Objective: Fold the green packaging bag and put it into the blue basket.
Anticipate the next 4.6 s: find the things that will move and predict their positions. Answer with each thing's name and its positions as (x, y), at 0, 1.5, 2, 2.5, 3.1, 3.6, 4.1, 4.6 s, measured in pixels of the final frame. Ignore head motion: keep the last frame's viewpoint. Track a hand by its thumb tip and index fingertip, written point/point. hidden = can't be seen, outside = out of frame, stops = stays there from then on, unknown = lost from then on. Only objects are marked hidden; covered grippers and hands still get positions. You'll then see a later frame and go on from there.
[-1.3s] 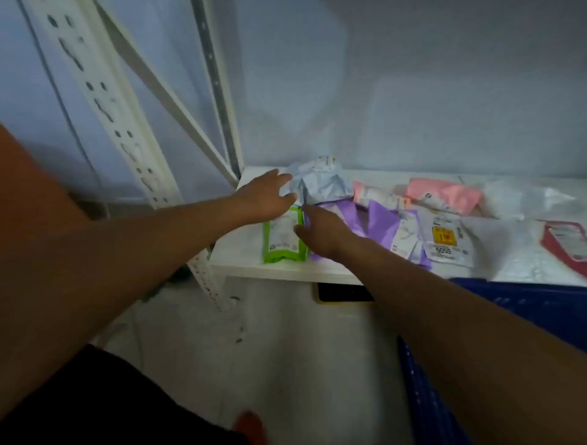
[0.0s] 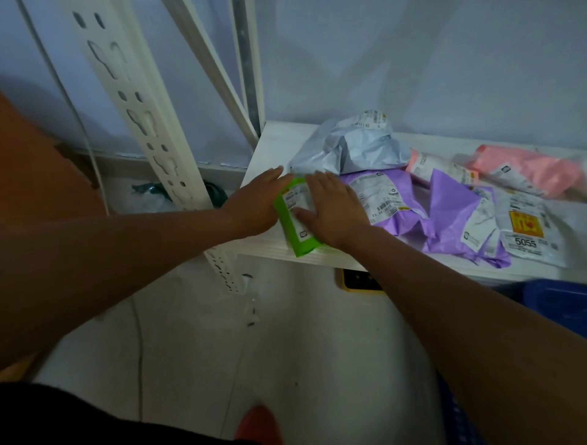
green packaging bag: (303, 216) (298, 205) (298, 210) (299, 210) (297, 208) (279, 214) (279, 203) (277, 201)
left hand: (276, 202)/(291, 168) (292, 204)/(292, 181) (292, 205)/(292, 185) (292, 204)/(290, 189) (293, 203)/(290, 191) (275, 208)/(270, 189) (278, 192)/(274, 174) (277, 192)/(275, 183)
right hand: (295, 206)/(309, 170) (300, 209)/(301, 187) (302, 212)/(303, 187) (303, 209)/(304, 188) (296, 205)/(303, 188) (277, 207)/(278, 201) (276, 181)/(279, 183) (282, 190)/(281, 198)

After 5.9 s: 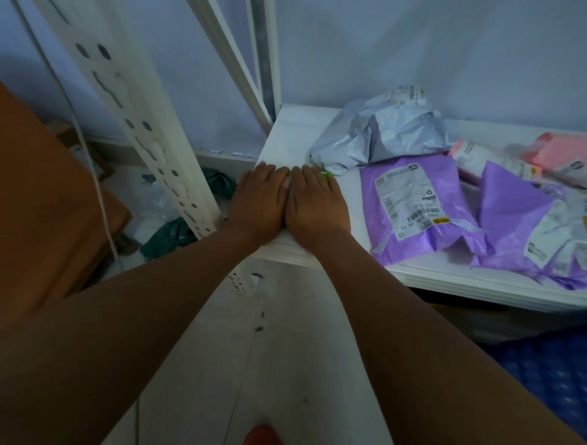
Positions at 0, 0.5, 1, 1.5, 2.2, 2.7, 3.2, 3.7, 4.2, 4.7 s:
left hand: (285, 178)/(286, 178) (283, 180)/(284, 174) (280, 180)/(281, 178) (280, 179)/(279, 166) (280, 181)/(278, 174) (282, 181)/(281, 170) (279, 178)/(278, 154) (278, 177)/(276, 159) (278, 180)/(277, 178) (280, 182)/(274, 167)

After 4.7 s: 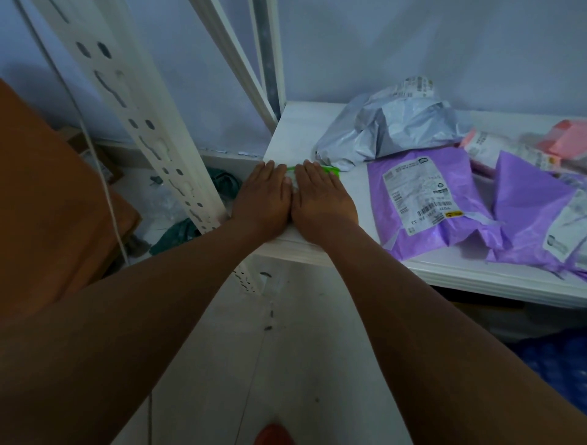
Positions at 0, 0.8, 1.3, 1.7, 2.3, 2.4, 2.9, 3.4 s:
green packaging bag: (293, 188) (294, 189) (294, 186) (298, 186) (302, 197) (305, 196) (305, 200) (318, 227)
left hand: (285, 179)/(279, 165) (290, 177)/(286, 161) (288, 179)/(280, 166) (289, 177)/(265, 180) (291, 186)/(294, 169) (294, 185)/(296, 163) (296, 190)/(289, 168) (291, 233)/(260, 228)
right hand: (296, 184)/(302, 169) (301, 186)/(305, 166) (301, 185)/(307, 167) (300, 197)/(321, 186) (299, 204)/(303, 179) (301, 199)/(306, 178) (298, 206)/(304, 183) (349, 229)/(356, 218)

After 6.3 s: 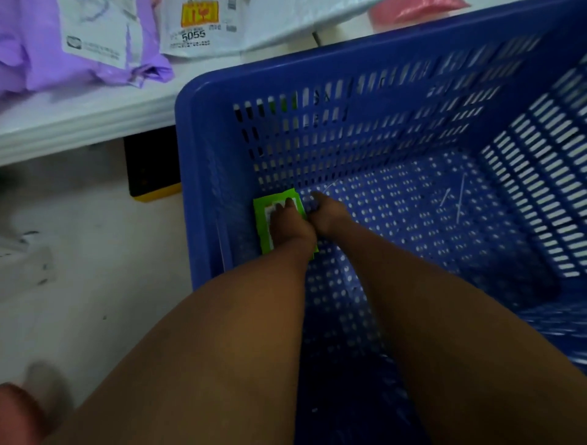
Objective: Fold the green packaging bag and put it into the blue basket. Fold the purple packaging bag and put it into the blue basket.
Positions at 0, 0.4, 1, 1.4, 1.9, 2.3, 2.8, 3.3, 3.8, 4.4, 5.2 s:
green packaging bag: (283, 223) (273, 220) (255, 245) (255, 245) hidden hidden hidden hidden hidden hidden hidden
purple packaging bag: (9, 50) (9, 50) (9, 50) (9, 50) (9, 50) outside outside outside outside outside outside
left hand: (295, 219)/(291, 207) (299, 206)/(296, 198) (180, 86)/(196, 104) outside outside unknown

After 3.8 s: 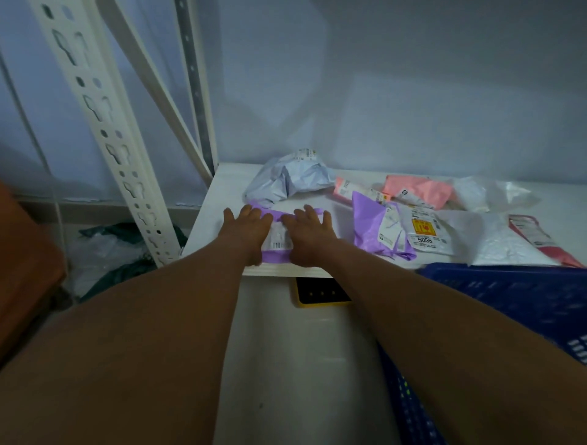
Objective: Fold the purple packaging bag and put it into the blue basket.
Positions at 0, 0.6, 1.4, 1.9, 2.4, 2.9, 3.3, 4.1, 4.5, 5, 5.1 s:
left hand: (261, 259)/(267, 214) (286, 246)/(271, 197) (269, 221)/(264, 201) (271, 223)/(263, 205) (271, 222)/(264, 204) (269, 224)/(263, 207) (270, 226)/(264, 208) (271, 226)/(263, 209) stops
right hand: (289, 252)/(285, 214) (298, 219)/(294, 200) (274, 220)/(279, 212) (272, 224)/(274, 209) (277, 218)/(279, 202) (275, 220)/(278, 204) stops

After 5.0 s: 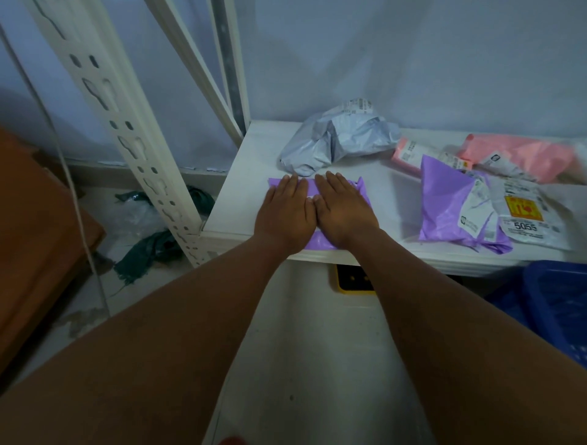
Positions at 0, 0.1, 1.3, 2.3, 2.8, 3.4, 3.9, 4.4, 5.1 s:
purple packaging bag: (317, 212) (318, 212) (318, 211) (317, 212) (318, 212) (318, 212) (321, 205) (343, 214) (344, 215)
left hand: (309, 199)/(299, 184) (309, 198)/(300, 182) (309, 199)/(300, 183) (309, 200)/(300, 186) (311, 200)/(303, 188) (311, 198)/(302, 195) (322, 194)/(300, 190) (332, 211)/(326, 202) (340, 209)/(336, 192)
right hand: (317, 194)/(320, 175) (317, 194)/(320, 177) (317, 195)/(320, 180) (318, 196)/(318, 182) (318, 196)/(320, 183) (318, 196)/(318, 182) (334, 194)/(344, 192) (340, 196)/(342, 199) (345, 196)/(350, 180)

